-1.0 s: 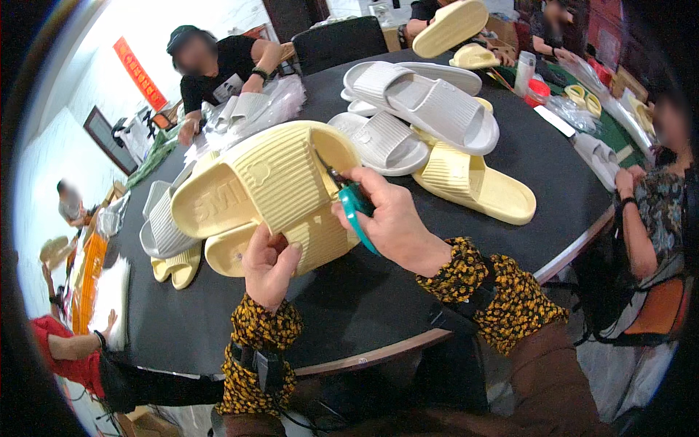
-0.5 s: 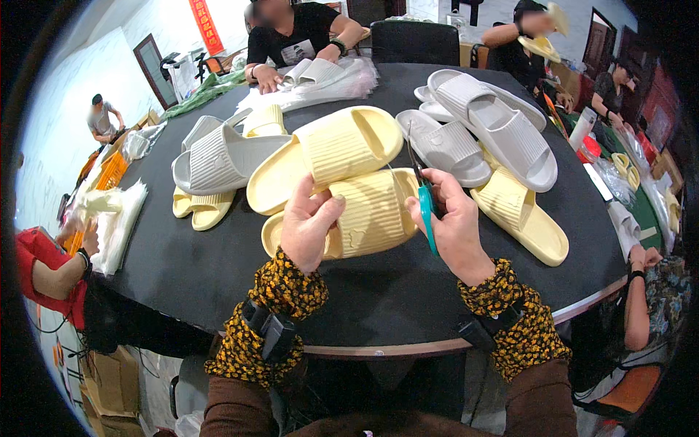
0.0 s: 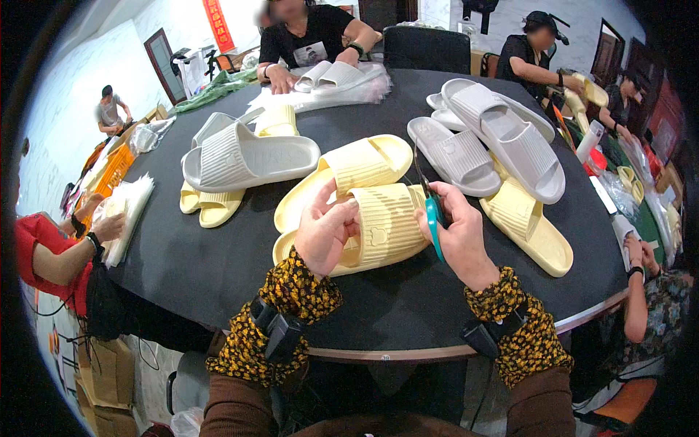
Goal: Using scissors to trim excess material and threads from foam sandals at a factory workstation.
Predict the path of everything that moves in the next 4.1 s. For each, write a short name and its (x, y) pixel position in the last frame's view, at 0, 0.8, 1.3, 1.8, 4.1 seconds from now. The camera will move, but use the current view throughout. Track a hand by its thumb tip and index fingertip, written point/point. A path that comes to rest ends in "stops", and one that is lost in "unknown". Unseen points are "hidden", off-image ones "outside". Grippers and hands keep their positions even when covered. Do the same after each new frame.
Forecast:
teal-handled scissors: (431, 208) (426, 211) (419, 210) (420, 213) (416, 219)
left hand: (353, 201)/(350, 175) (345, 198)/(341, 180) (321, 182)/(313, 136) (243, 370)/(252, 366) unknown
right hand: (419, 212)/(428, 190) (417, 217)/(426, 194) (412, 218)/(421, 195) (410, 223)/(420, 200) (408, 230)/(418, 203)

